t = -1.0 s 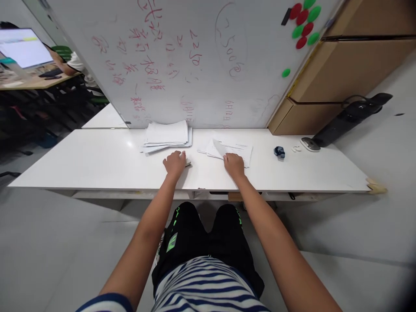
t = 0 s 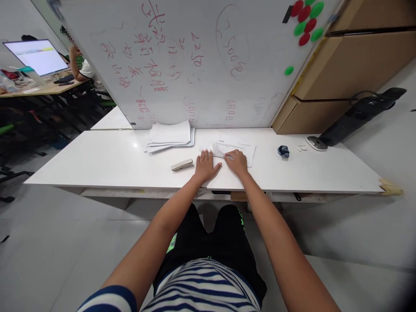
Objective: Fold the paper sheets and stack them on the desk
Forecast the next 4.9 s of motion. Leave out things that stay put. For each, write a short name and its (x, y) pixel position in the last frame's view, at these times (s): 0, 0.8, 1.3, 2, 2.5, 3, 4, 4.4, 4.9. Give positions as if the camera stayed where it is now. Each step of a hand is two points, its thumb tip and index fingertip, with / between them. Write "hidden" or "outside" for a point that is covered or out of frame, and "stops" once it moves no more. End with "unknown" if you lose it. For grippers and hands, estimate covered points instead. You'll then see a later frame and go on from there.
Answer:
printed paper forms: (234, 153) (237, 153) (235, 153) (236, 154) (236, 153) (237, 153) (238, 153) (231, 149) (215, 195)
left hand: (221, 163)/(212, 151) (224, 162)/(219, 152) (224, 161)/(221, 151) (221, 160)/(219, 146) (217, 159)/(216, 148) (218, 159)/(216, 149) (221, 164)/(222, 151) (220, 157)/(221, 154) (195, 194)/(199, 196)
right hand: (226, 156)/(225, 155) (230, 153)/(228, 152) (226, 155)/(226, 151) (232, 156)/(229, 151) (229, 156)/(229, 155) (225, 155)/(229, 154) (229, 154)/(230, 156) (229, 158)/(228, 159) (213, 217)/(208, 206)

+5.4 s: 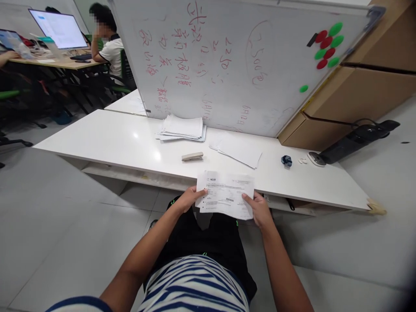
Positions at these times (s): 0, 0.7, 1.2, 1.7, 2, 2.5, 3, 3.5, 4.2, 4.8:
printed paper forms: (225, 194) (226, 163) (227, 167) (231, 168) (234, 177) (220, 176) (210, 175) (210, 177) (224, 184) (232, 143)
left hand: (209, 190)/(211, 191) (214, 159)/(215, 157) (214, 163)/(215, 161) (213, 160)/(214, 154) (194, 149)/(193, 146) (195, 152)/(197, 148) (196, 153)/(198, 149) (196, 153)/(198, 149) (196, 153)/(198, 150) (195, 148)/(196, 147)
right hand: (243, 194)/(242, 189) (238, 166)/(239, 163) (237, 172)/(237, 168) (242, 173)/(243, 171) (245, 181)/(247, 178) (232, 180)/(232, 178) (221, 177)/(222, 175) (221, 180)/(222, 177) (235, 189)/(237, 188) (236, 157)/(240, 151)

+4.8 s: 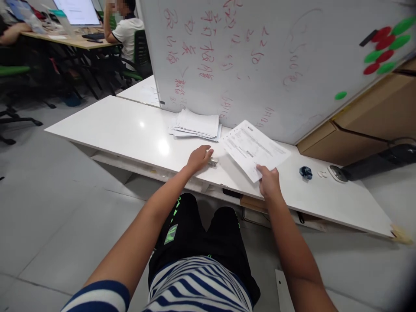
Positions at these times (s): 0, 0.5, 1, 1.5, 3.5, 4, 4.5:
beige stapler: (211, 160) (207, 159) (207, 158) (202, 153) stops
printed paper forms: (254, 149) (204, 124) (200, 123) stops
left hand: (212, 149)/(211, 147) (201, 142)/(203, 149) (201, 142)/(204, 149) (194, 141)/(196, 148) unknown
right hand: (257, 164)/(260, 158) (212, 126)/(218, 122) (246, 163)/(253, 155) (257, 164)/(255, 163) (260, 161)/(257, 164) (254, 163)/(256, 159) (254, 162)/(256, 159)

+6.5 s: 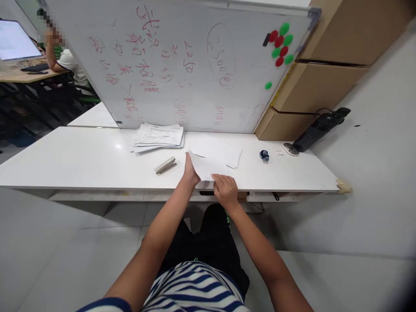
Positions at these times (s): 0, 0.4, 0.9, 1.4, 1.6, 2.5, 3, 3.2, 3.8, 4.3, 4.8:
beige stapler: (165, 166) (165, 166) (165, 166) (165, 166) (165, 166) (165, 166) (165, 166) (166, 165) (170, 163) (174, 164) (175, 167)
blank white paper sheets: (211, 166) (196, 193) (204, 204) (207, 181) (204, 163) (202, 165) (200, 162) (211, 168) (214, 183) (193, 175) (192, 175)
left hand: (198, 149)/(208, 153) (182, 195)/(185, 196) (178, 197)/(182, 201) (181, 182)/(183, 180) (184, 168)/(184, 165) (187, 167)/(188, 163) (189, 165)/(189, 165) (173, 157)/(176, 156) (167, 160)/(171, 163) (174, 152)/(174, 152) (178, 156)/(176, 153)
right hand: (217, 182)/(208, 175) (214, 207)/(213, 196) (223, 207)/(222, 205) (223, 189)/(225, 184) (218, 172)/(221, 166) (213, 169)/(215, 165) (212, 169)/(214, 167) (221, 176)/(223, 173) (224, 189)/(227, 185) (204, 178)/(207, 174) (202, 178)/(205, 175)

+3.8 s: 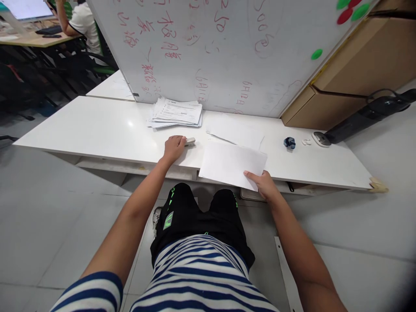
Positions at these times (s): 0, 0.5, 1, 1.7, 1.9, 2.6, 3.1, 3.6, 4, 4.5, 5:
blank white paper sheets: (233, 165) (211, 155) (209, 155) (230, 159) (232, 165) (212, 122) (181, 112) stops
left hand: (185, 137)/(188, 141) (192, 129)/(191, 130) (196, 134)/(193, 131) (194, 132)/(191, 129) (194, 132)/(191, 129) (193, 133)/(191, 131) (194, 133)/(191, 134) (184, 131)/(184, 131) stops
right hand: (243, 172)/(246, 169) (223, 159)/(225, 156) (220, 159)/(222, 156) (240, 165)/(242, 162) (243, 170)/(247, 167) (222, 135)/(228, 131) (193, 115)/(198, 110) (230, 144)/(234, 136) (235, 142)/(233, 140) stops

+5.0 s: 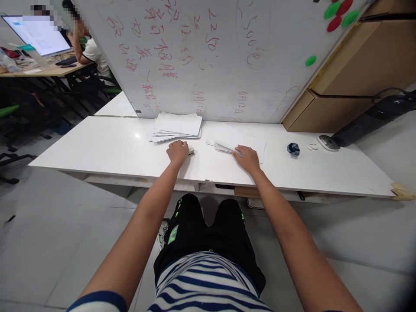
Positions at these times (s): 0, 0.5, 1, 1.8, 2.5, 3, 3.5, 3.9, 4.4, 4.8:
blank white paper sheets: (239, 147) (239, 147) (241, 144) (243, 144) (238, 140) (222, 183) (227, 159) (222, 155) (223, 159) (219, 163)
left hand: (185, 142)/(184, 145) (190, 138)/(188, 141) (229, 159)/(225, 154) (232, 155)/(228, 146) (220, 138)/(222, 139) (208, 177)/(205, 175) (210, 166)/(208, 159) (208, 155)/(206, 151) (212, 157)/(210, 153) (202, 157)/(203, 155)
right hand: (234, 152)/(234, 150) (234, 152)/(234, 150) (238, 149)/(236, 151) (238, 150)/(237, 152) (243, 153)/(238, 145) (236, 199)/(240, 185) (248, 171)/(248, 165) (235, 162)/(236, 157) (232, 165)/(233, 158) (236, 167)/(237, 163)

